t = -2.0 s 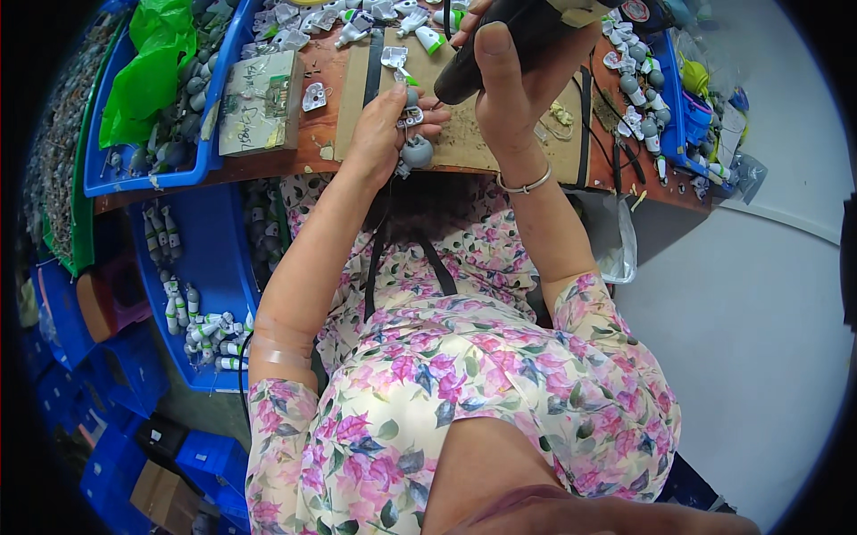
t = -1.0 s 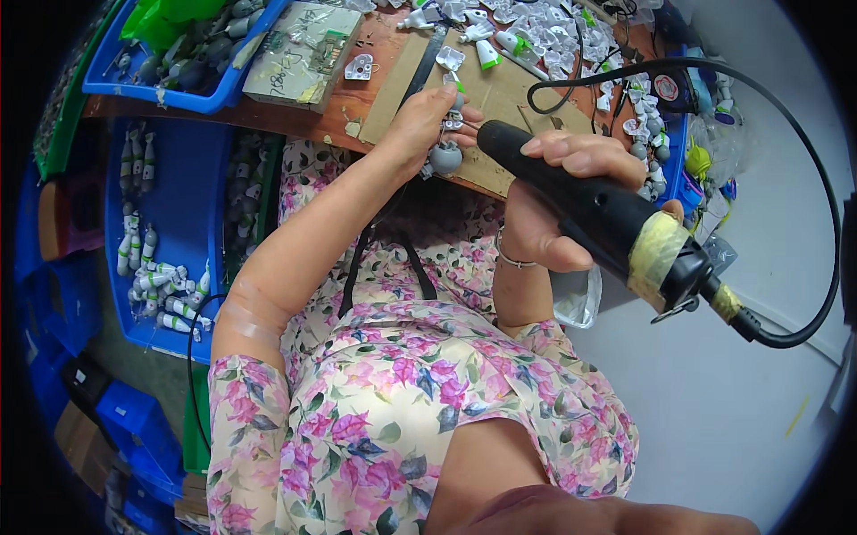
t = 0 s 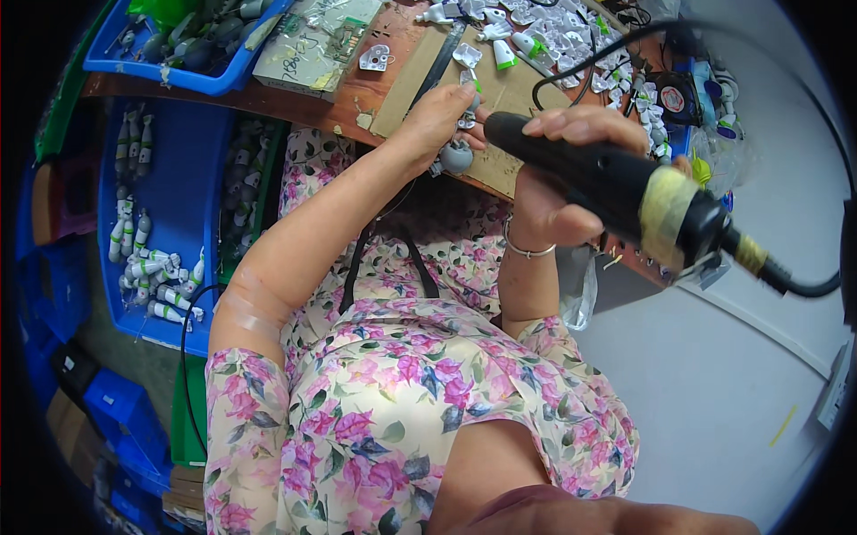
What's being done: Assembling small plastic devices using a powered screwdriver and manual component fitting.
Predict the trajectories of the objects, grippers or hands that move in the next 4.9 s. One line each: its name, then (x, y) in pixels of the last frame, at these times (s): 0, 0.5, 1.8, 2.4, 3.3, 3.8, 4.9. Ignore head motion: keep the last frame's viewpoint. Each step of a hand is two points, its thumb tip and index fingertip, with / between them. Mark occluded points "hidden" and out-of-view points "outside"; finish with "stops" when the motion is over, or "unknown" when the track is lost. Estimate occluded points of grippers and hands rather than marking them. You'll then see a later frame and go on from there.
black electric screwdriver: (603, 181) (619, 130) (632, 146) (635, 156) (627, 158) (602, 133) (557, 81)
grey bottle-shaped plastic device: (463, 127) (456, 131) (453, 130) (453, 130) (450, 132) (443, 132) (440, 100)
left hand: (469, 81)/(479, 101) (467, 84)/(475, 102) (465, 84)/(473, 102) (466, 86)/(475, 102) (463, 84)/(471, 102) (461, 85)/(469, 93) (434, 57)/(459, 60)
right hand: (586, 246)/(591, 118) (617, 182)/(592, 78) (651, 197)/(619, 100) (637, 201)/(614, 99) (628, 205)/(587, 99) (560, 161)/(548, 93) (532, 65)/(556, 42)

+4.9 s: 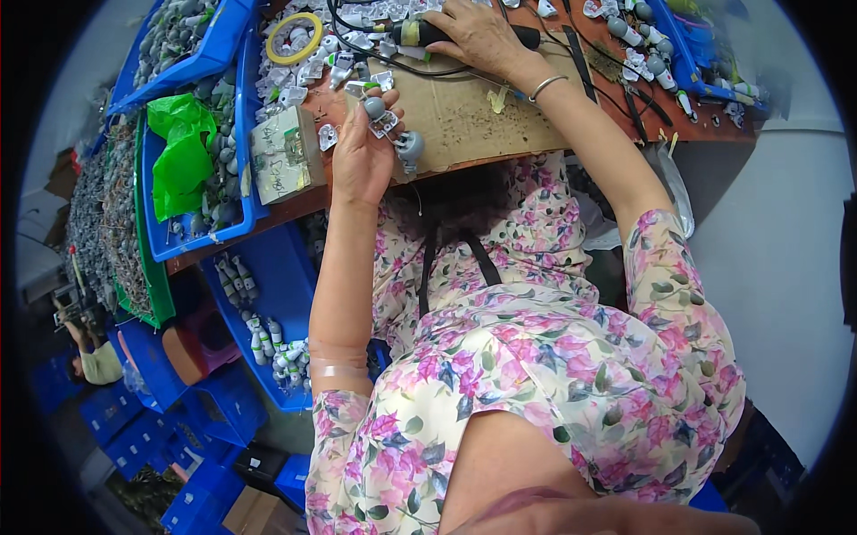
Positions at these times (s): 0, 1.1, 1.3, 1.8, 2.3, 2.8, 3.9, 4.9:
grey bottle-shaped plastic device: (390, 128) (397, 139) (402, 134) (402, 140) (407, 139) (415, 126) (370, 148) (396, 143)
white plastic casing half: hidden hidden hidden hidden hidden (379, 84) (415, 94) (406, 135)
left hand: (355, 107)/(376, 92) (370, 118)/(382, 100) (374, 119)/(386, 101) (381, 119)/(393, 104) (384, 118)/(393, 103) (415, 135)/(421, 113) (344, 157)/(365, 129) (376, 129)/(402, 126)
right hand: (434, 42)/(428, 10) (416, 133)/(422, 167) (422, 126)/(419, 168) (418, 139)/(415, 164) (417, 147)/(405, 147) (430, 125)/(415, 136) (416, 98)/(413, 84) (417, 140)/(400, 126)

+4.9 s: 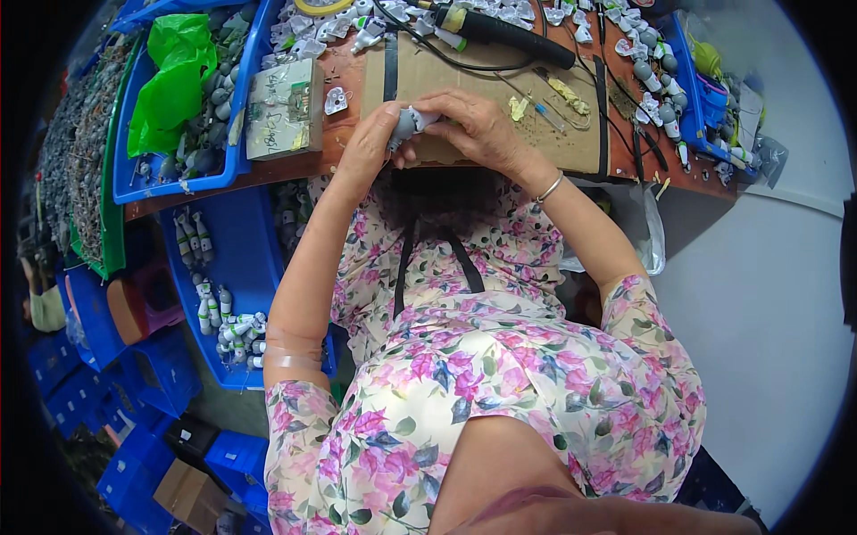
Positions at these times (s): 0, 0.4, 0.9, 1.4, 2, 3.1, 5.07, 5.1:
black electric screwdriver: (509, 35) (509, 35) (509, 35) (509, 35) (504, 26) outside (499, 17) (503, 19)
grey bottle-shaped plastic device: (407, 124) (403, 126) (415, 119) (430, 114) (437, 111) (444, 110) (435, 118) (435, 119)
white plastic casing half: (424, 119) (415, 126) (425, 115) (437, 115) (446, 109) (450, 107) (449, 117) (447, 118)
left hand: (390, 105)/(415, 109) (390, 104)/(414, 114) (400, 112)/(412, 109) (421, 113)/(422, 107) (433, 127)/(431, 101) (440, 127)/(429, 98) (433, 134)/(425, 101) (430, 135)/(423, 102)
right hand: (430, 127)/(418, 108) (426, 131)/(415, 114) (422, 126)/(419, 104) (436, 132)/(441, 101) (471, 30)/outside outside (449, 42)/outside (443, 47)/outside

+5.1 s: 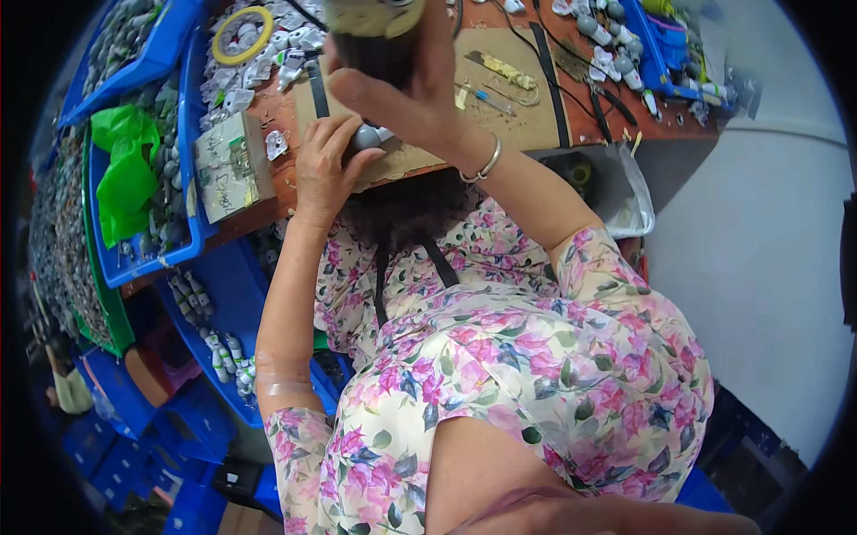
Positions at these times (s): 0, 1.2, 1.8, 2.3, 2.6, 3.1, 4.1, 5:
black electric screwdriver: (375, 33) hidden (472, 40) stops
grey bottle-shaped plastic device: (375, 135) (384, 119) (339, 107) (358, 104) (391, 127) (394, 144) (385, 147) (373, 159)
white plastic casing half: (384, 132) (389, 117) (338, 104) (357, 102) (391, 126) (395, 147) (383, 146) (370, 155)
left hand: (375, 152)/(358, 122) (374, 144)/(359, 114) (322, 120)/(327, 108) (332, 130)/(338, 107) (317, 113)/(335, 86) (339, 114)/(356, 106) (388, 140)/(368, 113) (378, 149)/(366, 125)
right hand: (323, 89)/outside outside (437, 41)/(446, 6) (357, 129)/(356, 113) (418, 136)/(376, 132) (403, 174)/(396, 129) (384, 177)/(391, 143) (428, 105)/(429, 96)

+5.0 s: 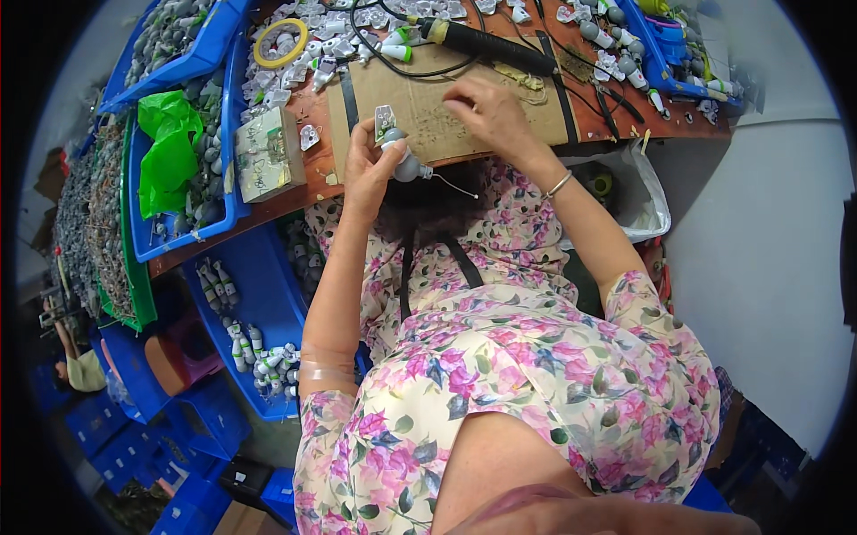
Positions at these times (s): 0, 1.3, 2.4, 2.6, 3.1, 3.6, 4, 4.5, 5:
thin blue-handled metal pick: (498, 97) (498, 97) (467, 84) (487, 94) (439, 122) (434, 127) (430, 124) (429, 138) (428, 138)
right hand: (447, 103)/(448, 96) (397, 124)/(400, 125) (460, 93)/(465, 85) (490, 98)/(495, 86) (468, 131)/(446, 116) (453, 136)/(438, 122) (450, 135)/(436, 122) (446, 148)/(433, 132) (446, 149)/(434, 135)

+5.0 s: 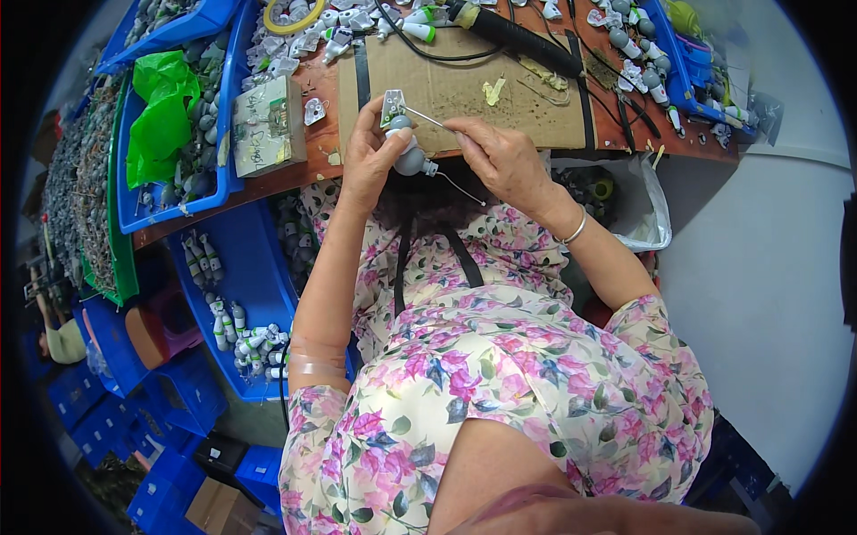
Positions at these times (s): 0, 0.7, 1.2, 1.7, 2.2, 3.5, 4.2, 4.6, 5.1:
grey bottle-shaped plastic device: (403, 142) (405, 142) (404, 144) (407, 142) (396, 140) (350, 168) (376, 163) (378, 163) (384, 162)
white plastic casing half: (399, 135) (402, 137) (401, 138) (403, 135) (394, 134) (346, 163) (374, 160) (377, 161) (384, 162)
thin blue-handled metal pick: (446, 127) (444, 118) (428, 106) (429, 110) (479, 83) (493, 78) stops
small white and purple glue bottle: (336, 45) (336, 45) (336, 45) (336, 45) (336, 45) (323, 51) (382, 88) (388, 88) (388, 95)
left hand: (409, 131)/(396, 98) (411, 132)/(399, 97) (411, 132)/(396, 96) (415, 129)/(399, 94) (401, 129)/(389, 97) (351, 158)/(342, 131) (384, 157)/(373, 129) (386, 158)/(376, 128) (393, 157)/(380, 133)
right hand: (462, 141)/(451, 124) (459, 125)/(450, 116) (440, 99)/(429, 95) (436, 110)/(437, 102) (482, 95)/(485, 88) (328, 54)/(332, 43) (370, 115)/(373, 101) (376, 119)/(380, 106) (379, 119)/(378, 106)

